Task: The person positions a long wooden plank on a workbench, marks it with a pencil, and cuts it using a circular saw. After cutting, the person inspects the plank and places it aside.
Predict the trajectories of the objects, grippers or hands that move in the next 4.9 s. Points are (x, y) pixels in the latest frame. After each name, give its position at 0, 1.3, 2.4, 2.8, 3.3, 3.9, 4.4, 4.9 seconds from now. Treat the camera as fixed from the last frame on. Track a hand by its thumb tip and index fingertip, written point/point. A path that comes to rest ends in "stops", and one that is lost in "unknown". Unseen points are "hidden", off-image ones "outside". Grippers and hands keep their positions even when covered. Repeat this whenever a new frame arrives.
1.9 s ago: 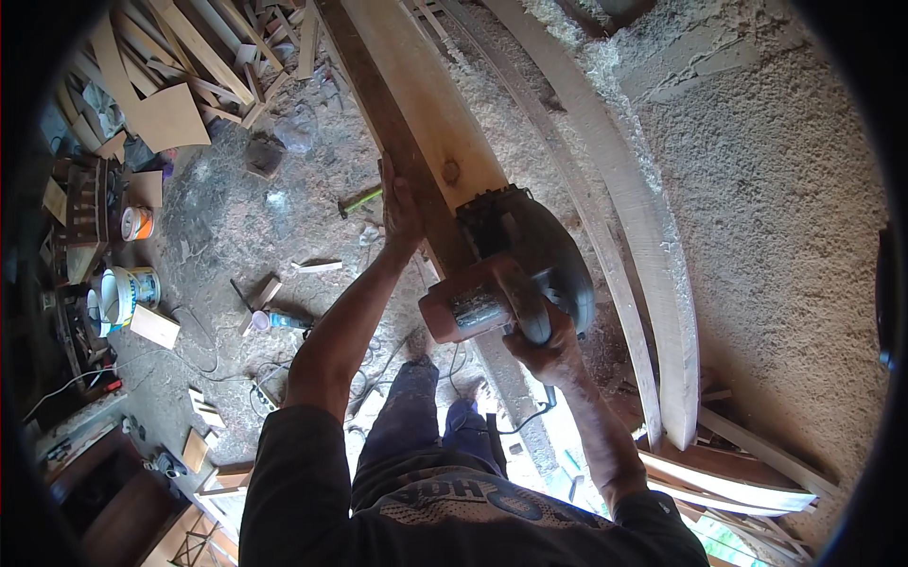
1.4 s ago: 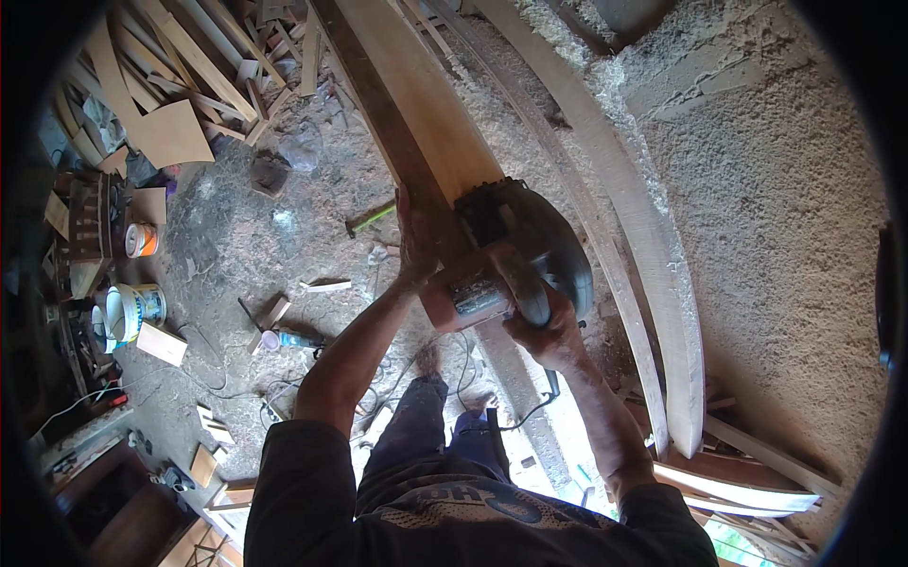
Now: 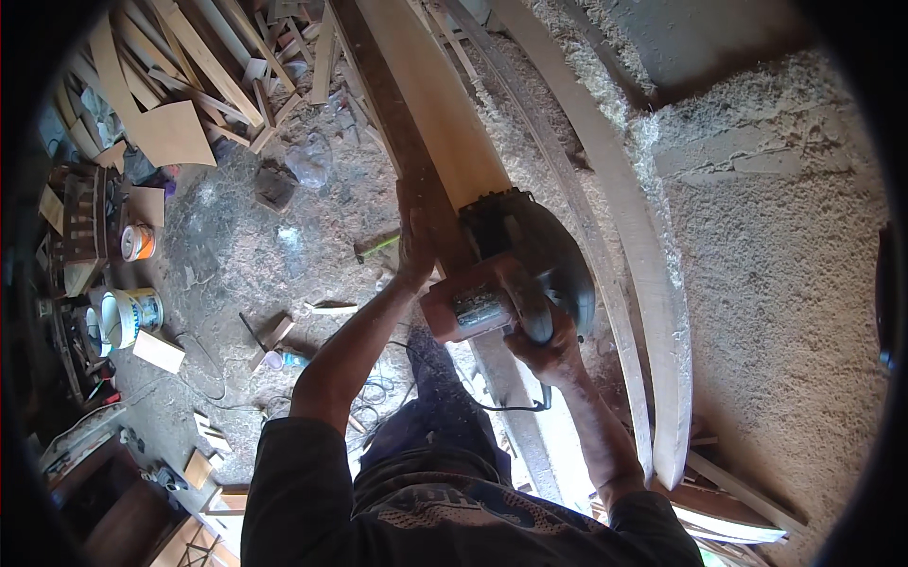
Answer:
circular saw: (516, 276) (481, 198) (450, 125) (455, 124) (437, 93) (417, 57) (416, 58) (403, 35)
long dark wooden strip: (443, 227) (411, 154) (362, 60) (355, 76) (357, 50) (372, 76) (367, 57) (356, 43)
left hand: (425, 217)/(413, 190) (382, 134)/(379, 121) (350, 61)/(352, 53) (360, 67)/(355, 58) (365, 77)/(355, 63) (372, 80)/(364, 66) (353, 40)/(349, 36) (355, 42)/(351, 39)
right hand: (512, 338)/(517, 318) (479, 263)/(487, 245) (448, 175)/(457, 151) (457, 175)/(463, 158) (433, 138)/(442, 123) (408, 93)/(414, 82) (406, 91)/(416, 76) (393, 65)/(403, 53)

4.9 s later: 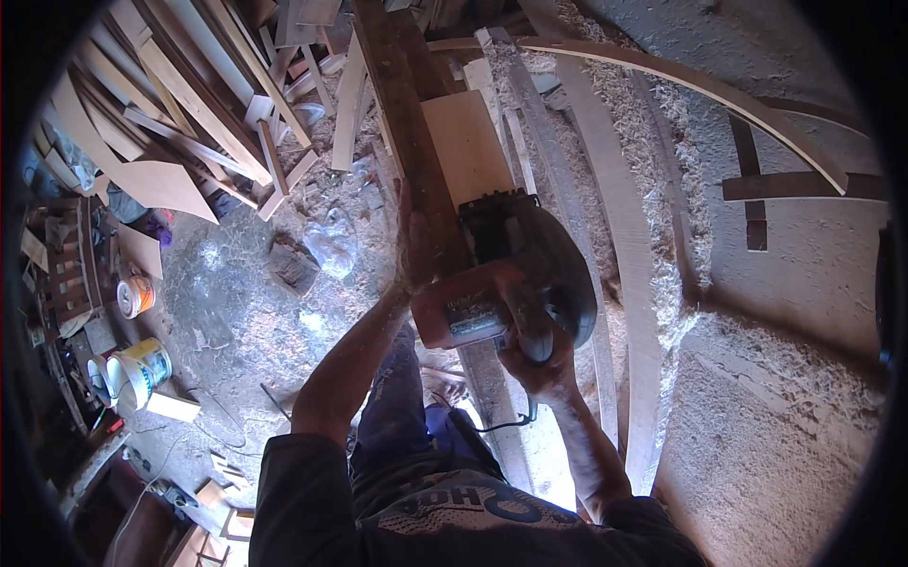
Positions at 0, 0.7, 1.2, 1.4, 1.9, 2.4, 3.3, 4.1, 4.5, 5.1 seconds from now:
circular saw: (514, 281) (491, 221) (495, 205) (488, 186) (469, 131) (446, 94) (433, 50) (730, 365) (674, 470) (649, 480)
long dark wooden strip: (482, 371) (466, 329) (453, 314) (453, 304) (453, 270) (448, 260) (444, 245) (473, 357) (423, 368) (406, 380)
left hand: (431, 218)/(418, 191) (445, 255)/(433, 227) (473, 304)/(465, 290) (474, 303)/(459, 284) (477, 307)/(433, 282) (474, 308)/(437, 285) (471, 305)/(433, 274) (458, 290)/(434, 252) (421, 258)/(405, 224) (435, 250)/(404, 212)
right hand: (505, 355)/(514, 327) (493, 309)/(503, 281) (490, 299)/(500, 279) (487, 282)/(496, 262) (470, 230)/(478, 209) (459, 191)/(466, 170) (433, 110)/(443, 104) (632, 380)/(664, 357) (610, 501)/(635, 483) (600, 516)/(622, 497)

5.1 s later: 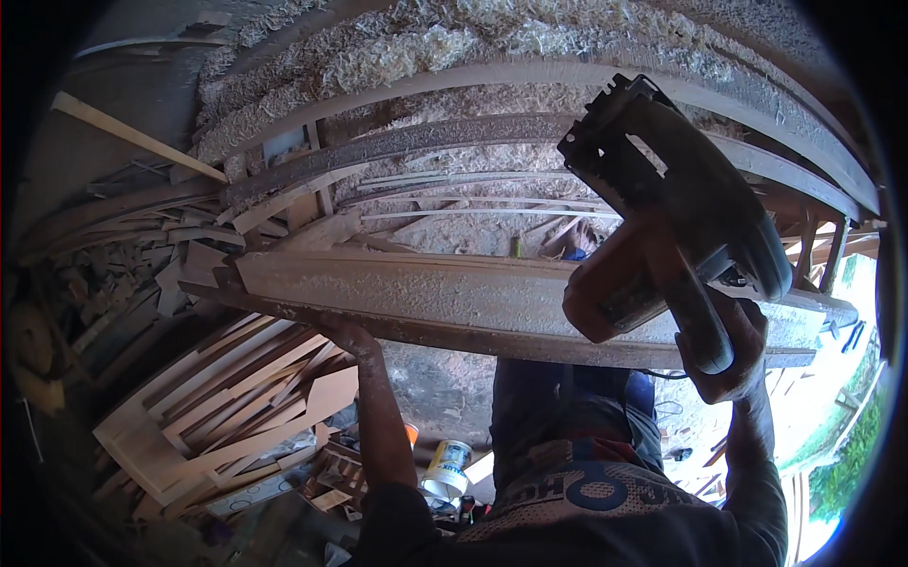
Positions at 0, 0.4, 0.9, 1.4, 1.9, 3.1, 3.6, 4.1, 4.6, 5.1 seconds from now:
circular saw: (672, 224) (464, 385) (343, 465) (401, 375) (403, 321) (422, 324) stops
long dark wooden strip: (461, 339) (438, 301) (324, 293) (324, 293) (324, 293) (324, 293) (597, 284) (629, 307) (642, 298) (608, 304)
left hand: (320, 312)/(308, 311) (327, 338)/(324, 323) (517, 376)/(506, 370) (506, 384)/(497, 380) (498, 393)/(493, 388) (483, 373)/(470, 363) (575, 316)/(527, 313) (568, 343)/(540, 327) (711, 307)/(688, 292) (721, 304)/(710, 280)
right hand: (689, 338)/(695, 279) (577, 409)/(554, 372) (401, 443)/(369, 426) (429, 368)/(416, 368) (438, 301)/(433, 304) (506, 370)/(498, 354) (744, 352)/(758, 332) (746, 358)/(756, 336) (772, 355)/(784, 334) (782, 336)/(793, 314)

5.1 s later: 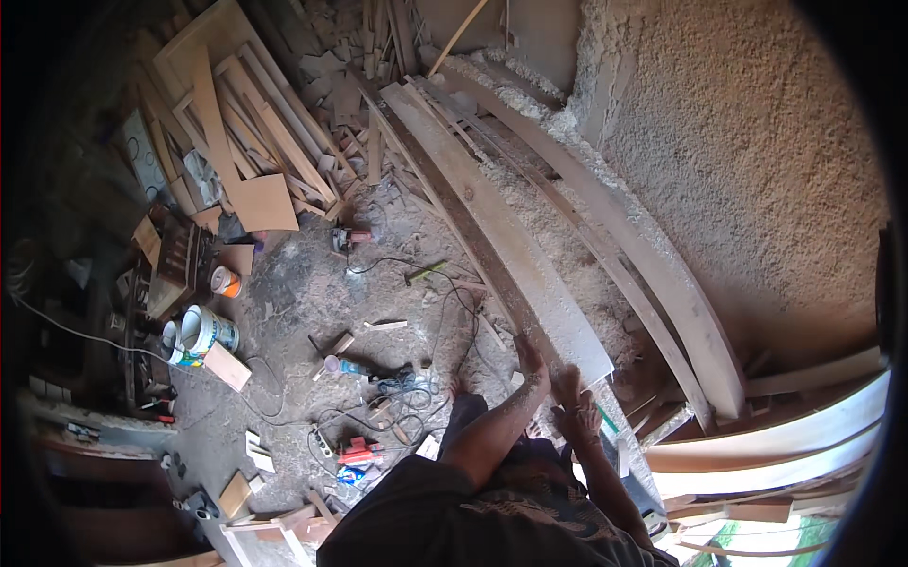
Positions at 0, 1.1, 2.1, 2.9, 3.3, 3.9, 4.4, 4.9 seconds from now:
long dark wooden strip: (465, 231) (468, 261) (476, 239) (478, 220) (558, 219) (598, 237) (610, 265) (590, 261)
stack of long pale wooden planks: (494, 220) (494, 220) (494, 220) (494, 220) (496, 231) (493, 255) (500, 269) (508, 261)
left hand: (520, 338)/(525, 331) (520, 370)/(536, 361) (529, 364)/(534, 356) (539, 357)/(527, 346) (533, 358)/(518, 349) (525, 358)/(518, 354) (501, 360)/(517, 352) (533, 358)/(520, 353)
right hand: (556, 412)/(578, 372) (556, 407)/(575, 357) (559, 413)/(578, 363) (560, 378)/(536, 352) (652, 380)/(619, 345) (675, 383)/(669, 378) (675, 405)/(675, 405) (673, 408)/(680, 409)

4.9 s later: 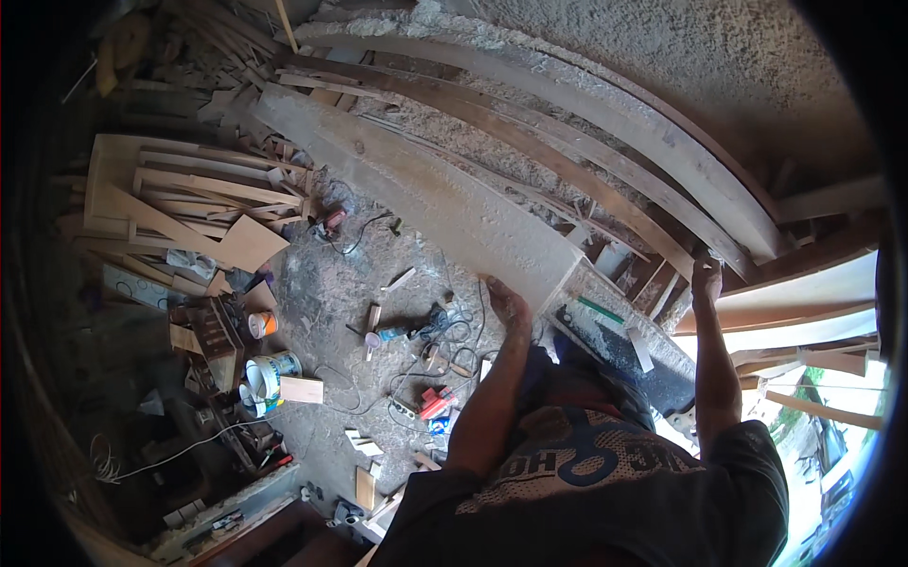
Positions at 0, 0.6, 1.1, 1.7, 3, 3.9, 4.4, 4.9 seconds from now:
long dark wooden strip: (518, 139) (474, 139) (474, 139) (474, 139) (474, 139) (474, 139) (474, 139) hidden
stack of long pale wooden planks: (426, 191) (380, 204) (367, 248) (367, 243) (364, 220) (345, 355) (325, 450) (409, 418)
left hand: (496, 275)/(490, 270) (508, 270)/(489, 267) (457, 318)/(455, 310) (477, 297)/(475, 287) (508, 289)/(503, 285) (478, 448)/(454, 453) (489, 500)/(466, 503) (514, 505)/(491, 507)
right hand: (698, 259)/(707, 257) (549, 257)/(559, 230) (514, 321)/(516, 290) (524, 289)/(532, 271) (526, 275)/(536, 243) (456, 376)/(465, 356) (399, 391)/(368, 370) (421, 246)/(418, 254)

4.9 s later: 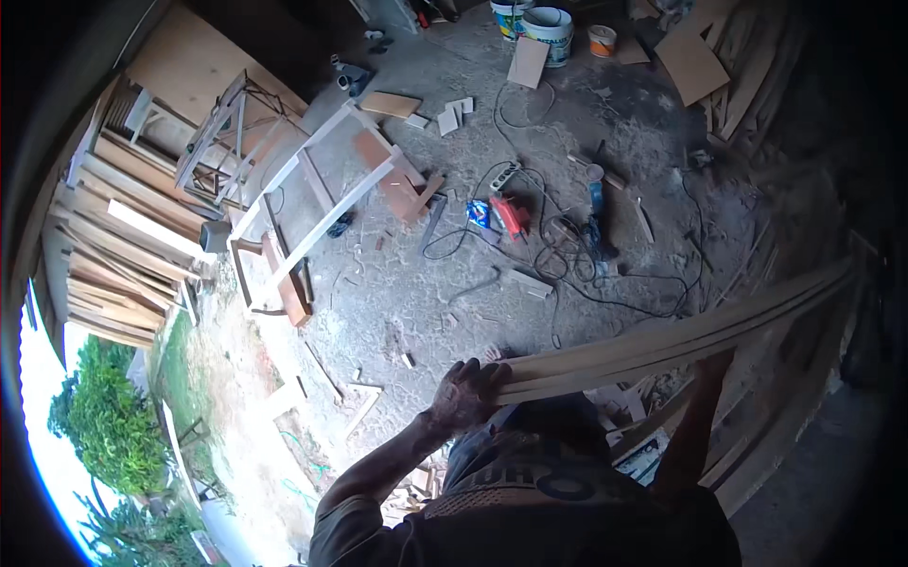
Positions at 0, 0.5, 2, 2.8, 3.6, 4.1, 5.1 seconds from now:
stack of long pale wooden planks: (678, 344) (609, 351) (272, 230) (256, 231) (305, 223) (302, 202) hidden
left hand: (505, 399)/(506, 373) (409, 400)/(405, 377) (239, 417)/(228, 407) (212, 335)/(217, 334) (236, 291)/(240, 300) (293, 286)/(296, 298) (448, 274)/(455, 274)
right hand: (733, 335)/(722, 319) (669, 335)/(656, 316) (311, 231)/(307, 233) (321, 266)/(326, 272) (338, 324)/(339, 332) (349, 329)/(351, 333) (375, 427)/(380, 425)

